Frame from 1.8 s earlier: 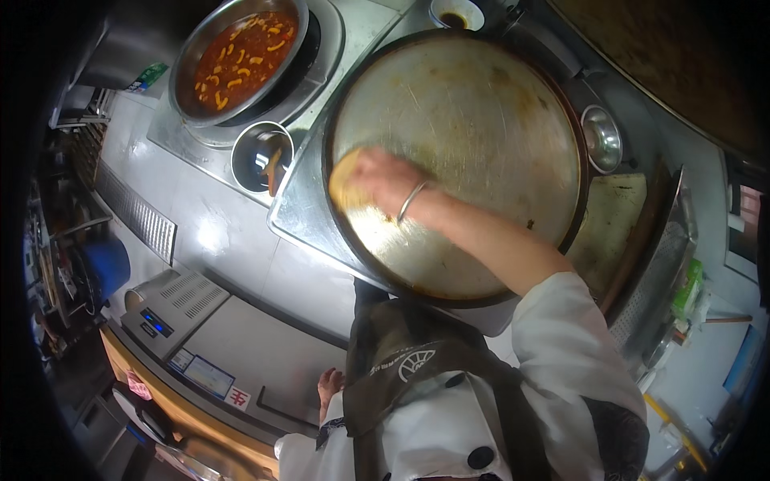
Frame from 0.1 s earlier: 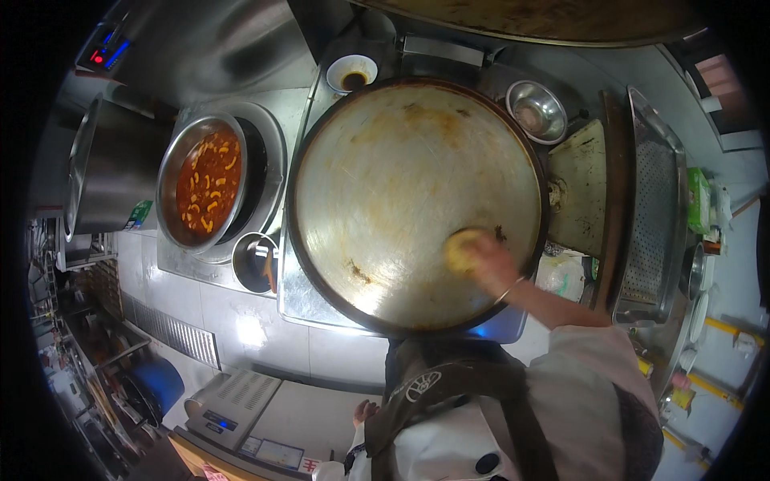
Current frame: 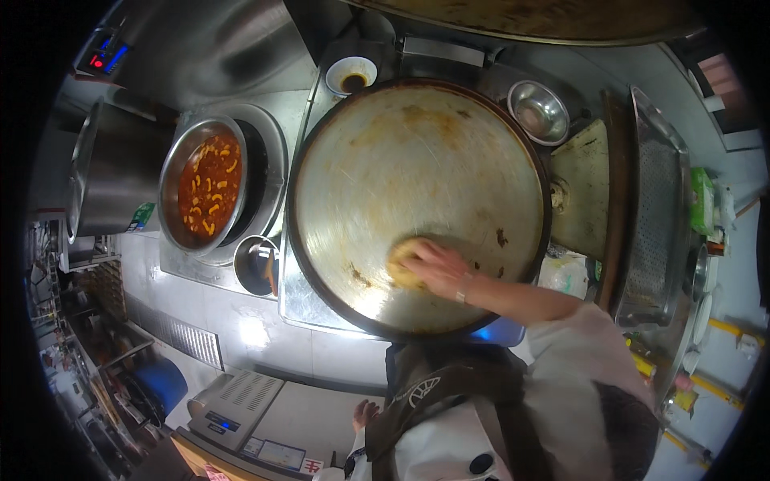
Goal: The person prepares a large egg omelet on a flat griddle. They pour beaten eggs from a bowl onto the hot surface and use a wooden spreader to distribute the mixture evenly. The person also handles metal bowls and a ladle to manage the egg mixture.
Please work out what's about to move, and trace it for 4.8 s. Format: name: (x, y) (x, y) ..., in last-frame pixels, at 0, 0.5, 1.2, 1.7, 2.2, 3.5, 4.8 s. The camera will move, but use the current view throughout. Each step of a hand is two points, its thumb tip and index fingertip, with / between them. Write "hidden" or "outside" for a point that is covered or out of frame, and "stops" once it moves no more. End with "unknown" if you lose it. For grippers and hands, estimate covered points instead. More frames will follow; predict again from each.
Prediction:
yellow wiping pad: (407, 262) (512, 150) (529, 105) (534, 152) hidden hidden hidden
pink cloth: (216, 476) (216, 476) (216, 476) (216, 476) (216, 476) (216, 476) (210, 444)
left hand: (368, 405)/(367, 401) (372, 410)/(371, 406) (411, 416)/(410, 415) (412, 402)/(419, 402) (414, 430)/(413, 426) outside outside
right hand: (415, 265)/(409, 252) (496, 158)/(507, 147) (510, 118)/(508, 103) (448, 288)/(437, 281) (415, 353)/(426, 349) (286, 431)/(259, 423) (221, 456)/(218, 447)

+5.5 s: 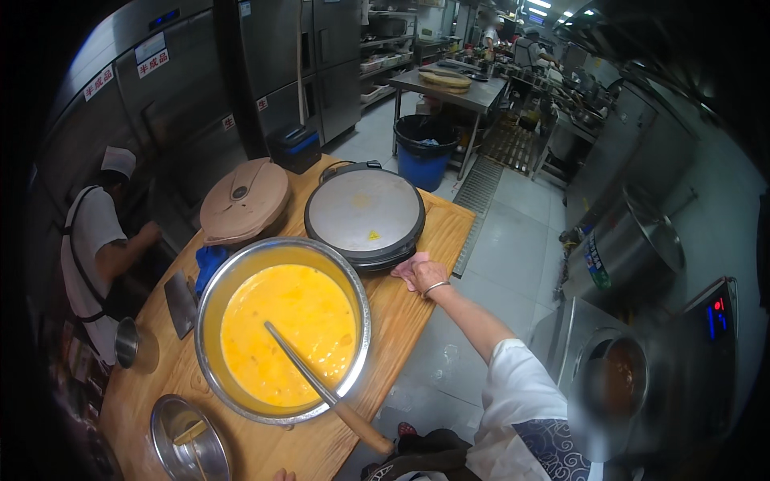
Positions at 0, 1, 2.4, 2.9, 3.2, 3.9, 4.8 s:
pink cloth: (411, 268) (408, 278) (409, 305) (409, 305) (409, 305) hidden hidden
left hand: outside/(289, 473) outside/(290, 472) (312, 480)/(297, 472) outside outside unknown
right hand: (410, 275)/(417, 276) (408, 293)/(411, 288) (383, 367)/(365, 380) (385, 426)/(369, 437) outside outside unknown

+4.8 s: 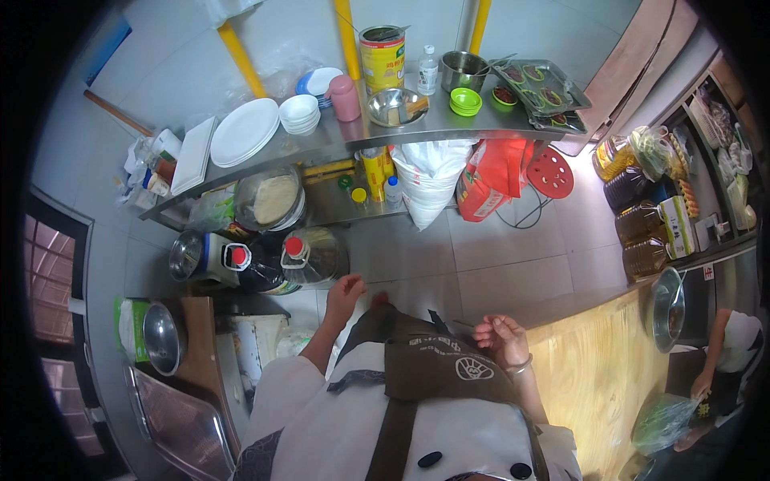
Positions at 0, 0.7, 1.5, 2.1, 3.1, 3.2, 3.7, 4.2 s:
small steel bowl with pastry brush: (397, 107) (393, 116) (420, 162) (421, 150) (418, 148) (414, 147) (389, 115) (399, 106)
left hand: (360, 282)/(360, 276) (369, 128)/(372, 129) (393, 182)/(396, 172) (382, 148)/(396, 153) (390, 158)/(396, 149) (390, 160)/(395, 152) (370, 142)/(373, 137) (381, 151)/(382, 142)
right hand: (498, 319)/(488, 318) (470, 248)/(462, 249) (446, 182)/(456, 174) (453, 177)/(456, 167) (452, 174)/(455, 164) (448, 167)/(451, 161) (446, 214)/(444, 217) (458, 263)/(453, 261)

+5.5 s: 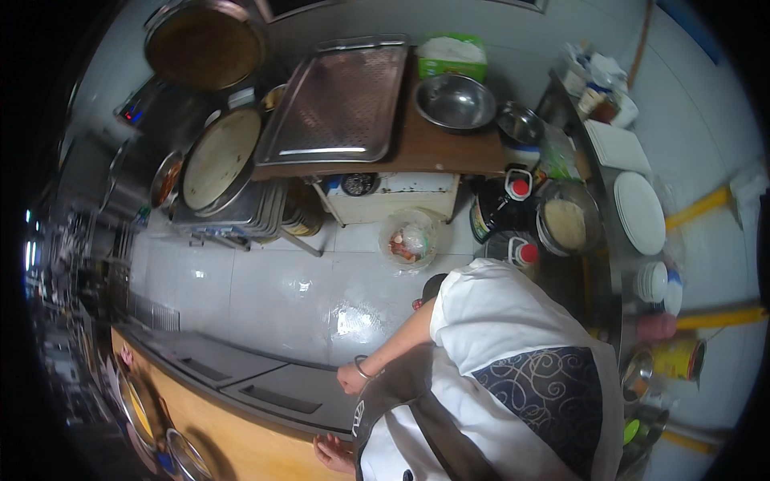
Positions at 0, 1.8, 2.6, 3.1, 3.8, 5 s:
left hand: (315, 444)/(311, 438) (350, 368)/(343, 366) (212, 333)/(212, 332) (170, 329)/(170, 330) (128, 315)/(129, 317) (138, 348)/(140, 348)
right hand: (347, 391)/(353, 389) (355, 331)/(356, 333) (253, 271)/(256, 273) (149, 260)/(151, 262) (144, 239)/(147, 240) (110, 303)/(111, 302)

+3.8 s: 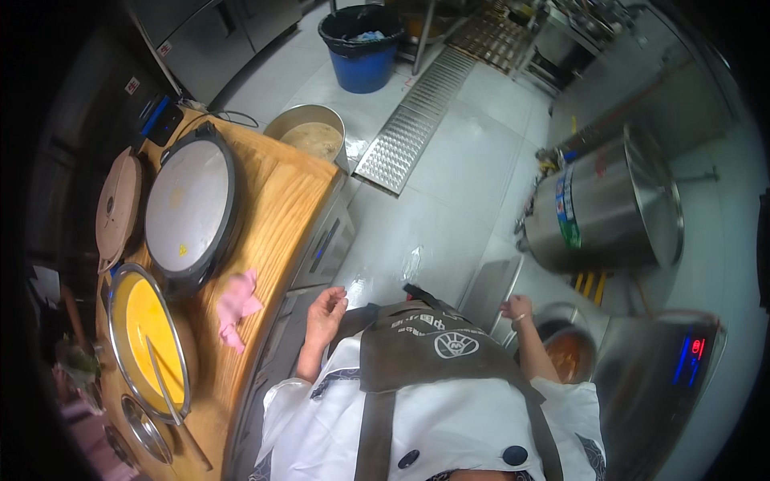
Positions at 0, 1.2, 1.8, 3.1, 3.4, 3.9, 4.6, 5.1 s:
left hand: (345, 304)/(342, 292) (331, 149)/(333, 153) (249, 26)/(248, 30) outside outside outside outside outside
right hand: (509, 297)/(506, 297) (457, 54)/(458, 55) (430, 62)/(434, 66) outside outside outside outside outside

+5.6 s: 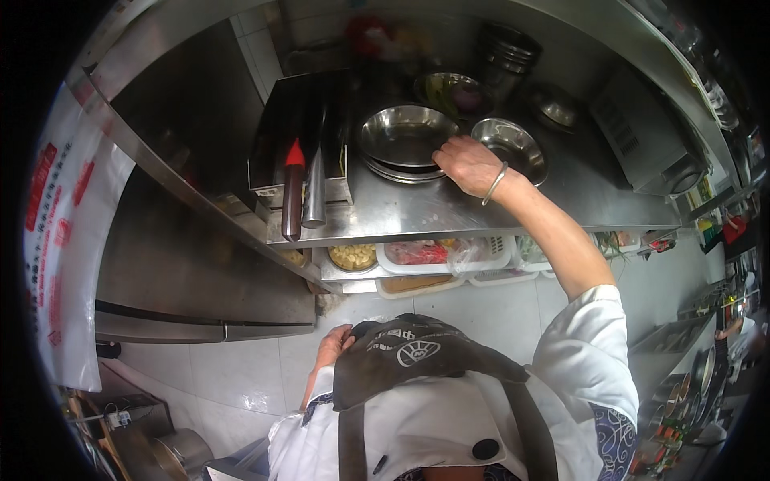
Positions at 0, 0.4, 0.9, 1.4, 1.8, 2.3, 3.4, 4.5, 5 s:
empty steel bowl: (408, 136) (428, 119) (328, 355) (194, 410) (166, 419) (145, 445) outside hidden hidden
left hand: (352, 338)/(349, 326) (351, 333)/(347, 320) (347, 370)/(342, 362) (229, 437)/(231, 425) (186, 436)/(184, 430) (163, 453)/(164, 456) outside unknown
right hand: (447, 167)/(443, 163) (463, 164)/(466, 162) (384, 348)/(381, 344) (218, 416)/(214, 415) (175, 419)/(158, 412) (156, 438)/(155, 447) outside unknown

